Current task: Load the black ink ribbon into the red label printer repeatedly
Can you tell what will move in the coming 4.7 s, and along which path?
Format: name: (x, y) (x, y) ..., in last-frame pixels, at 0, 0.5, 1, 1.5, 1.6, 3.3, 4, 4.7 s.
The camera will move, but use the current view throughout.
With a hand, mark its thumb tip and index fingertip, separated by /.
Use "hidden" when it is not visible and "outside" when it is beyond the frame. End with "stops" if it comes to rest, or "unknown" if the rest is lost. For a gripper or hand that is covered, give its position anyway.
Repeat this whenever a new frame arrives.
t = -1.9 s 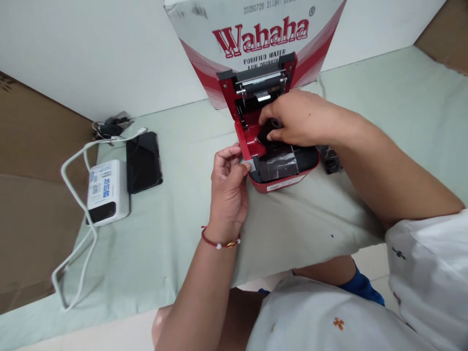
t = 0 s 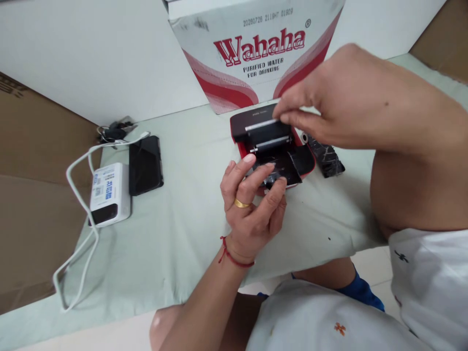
black ink ribbon roll: (274, 166) (277, 165) (277, 165) (277, 165) (277, 165) (270, 153) (319, 187) (319, 187)
black ink ribbon roll: (327, 157) (327, 157) (327, 157) (327, 157) (327, 157) (327, 157) (324, 149) (397, 107)
left hand: (277, 191)/(289, 185) (238, 166)/(227, 146) (248, 168)/(238, 152) (247, 165)/(229, 146) (248, 165)/(227, 141) (252, 164)/(237, 149) stops
right hand: (291, 115)/(289, 131) (299, 144)/(301, 153) (297, 111)/(274, 94) (317, 116)/(292, 118) (318, 117)/(289, 114) (280, 141)/(270, 140) (323, 127)/(316, 125) (407, 115)/(355, 104)

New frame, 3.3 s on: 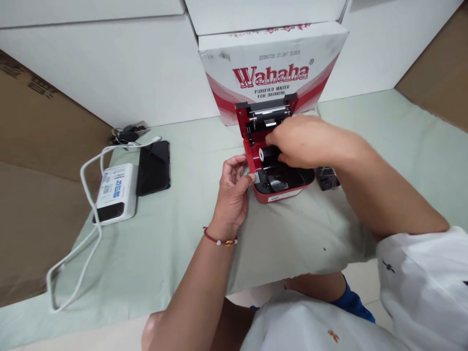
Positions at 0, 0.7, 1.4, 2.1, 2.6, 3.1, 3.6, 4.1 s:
black ink ribbon roll: (274, 165) (316, 199) stops
black ink ribbon roll: (328, 178) (321, 164) (374, 140) (275, 168) (280, 168) (280, 181) stops
left hand: (257, 173)/(245, 159) (256, 174)/(244, 160) (257, 174)/(243, 160) (259, 172)/(245, 160) (288, 196)/(286, 175) (280, 209)/(296, 196) (248, 171)/(230, 150) (257, 173)/(238, 148)
right hand: (283, 154)/(274, 153) (321, 145)/(315, 142) (382, 146)/(347, 132) (277, 156)/(272, 156) (274, 120)/(262, 102) (303, 151)/(307, 163) (303, 158)/(306, 169) (313, 173)/(285, 188)

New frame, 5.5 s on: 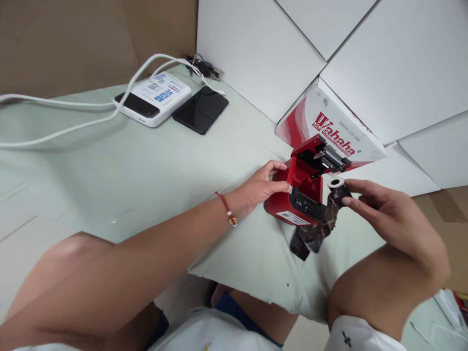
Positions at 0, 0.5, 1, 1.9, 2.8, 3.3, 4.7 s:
black ink ribbon roll: (299, 245) (299, 245) (350, 242) (307, 199) (309, 204) (309, 204) (305, 199)
black ink ribbon roll: (328, 211) (322, 244) (319, 252) stops
left hand: (291, 190)/(288, 170) (291, 189)/(289, 171) (292, 189)/(289, 171) (291, 189)/(288, 171) (290, 179)/(299, 163) (294, 186)/(299, 180) (290, 189)/(293, 170)
right hand: (343, 198)/(337, 185) (329, 218)/(325, 211) (354, 235)/(342, 220) (300, 184)/(295, 176) (331, 198)/(319, 184) (325, 202)/(310, 191) (306, 186)/(301, 178)

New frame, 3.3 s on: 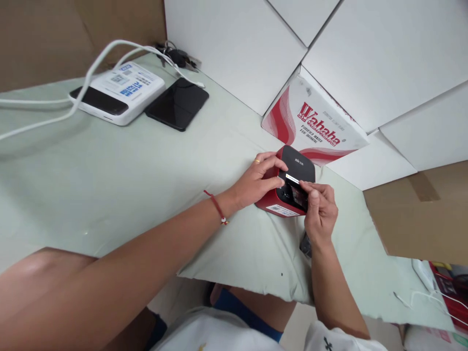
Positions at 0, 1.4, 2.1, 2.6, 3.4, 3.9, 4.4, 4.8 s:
black ink ribbon roll: (298, 196) (293, 191) (334, 224) (313, 252) stops
black ink ribbon roll: (305, 246) (305, 246) (305, 246) (311, 234) (296, 197) (294, 190) (287, 192) (294, 194)
left hand: (282, 179)/(288, 173) (279, 182)/(281, 162) (279, 181)/(281, 163) (279, 180)/(281, 163) (280, 181)/(282, 163) (278, 180)/(282, 163) (285, 179)/(284, 166) (292, 200)/(294, 162)
right hand: (313, 192)/(299, 183) (295, 178)/(290, 170) (347, 207)/(348, 203) (320, 217)/(320, 208) (307, 179)/(302, 169) (290, 175)/(282, 169) (302, 205)/(293, 194) (325, 165)/(334, 144)

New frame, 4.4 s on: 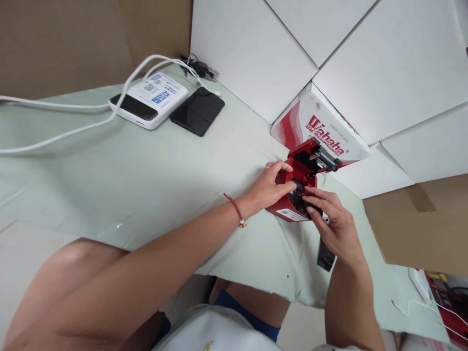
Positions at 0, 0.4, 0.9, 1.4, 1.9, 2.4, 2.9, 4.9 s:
black ink ribbon roll: (301, 197) (304, 199) (306, 203) (306, 240) stops
left hand: (293, 185)/(292, 173) (299, 205)/(301, 169) (302, 204)/(301, 163) (290, 167)/(296, 176) (290, 188)/(288, 164) (288, 187)/(286, 159) (289, 188)/(285, 168) (289, 188)/(286, 173)
right hand: (308, 210)/(301, 200) (330, 174)/(339, 155) (331, 190)/(325, 175) (326, 197)/(312, 192) (323, 204)/(311, 194) (309, 226)/(300, 215) (315, 183)/(309, 185) unknown

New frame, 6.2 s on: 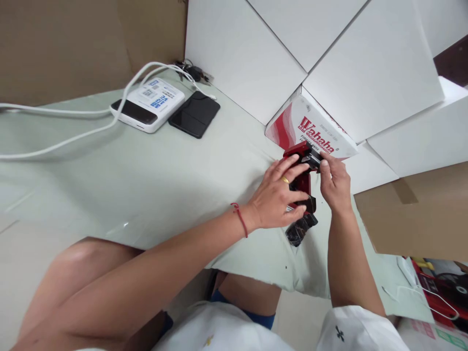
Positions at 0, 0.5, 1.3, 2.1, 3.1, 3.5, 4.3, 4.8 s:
black ink ribbon roll: (301, 193) (300, 195) (298, 198) (298, 193) (318, 239) stops
black ink ribbon roll: (301, 230) (301, 230) (301, 230) (301, 230) (296, 230) (325, 225) (295, 191) (295, 192)
left hand: (300, 208)/(306, 205) (302, 213)/(310, 201) (284, 184)/(277, 156) (284, 185)/(281, 169) (284, 185)/(280, 169) (284, 185)/(281, 170) (283, 185)/(280, 170) (285, 183)/(288, 170)
right hand: (321, 161)/(315, 152) (314, 192)/(301, 186) (305, 212)/(298, 201) (296, 181)/(291, 174) (309, 215)/(307, 211) (331, 221)/(320, 209) (292, 182)/(285, 175) (324, 155)/(325, 142)

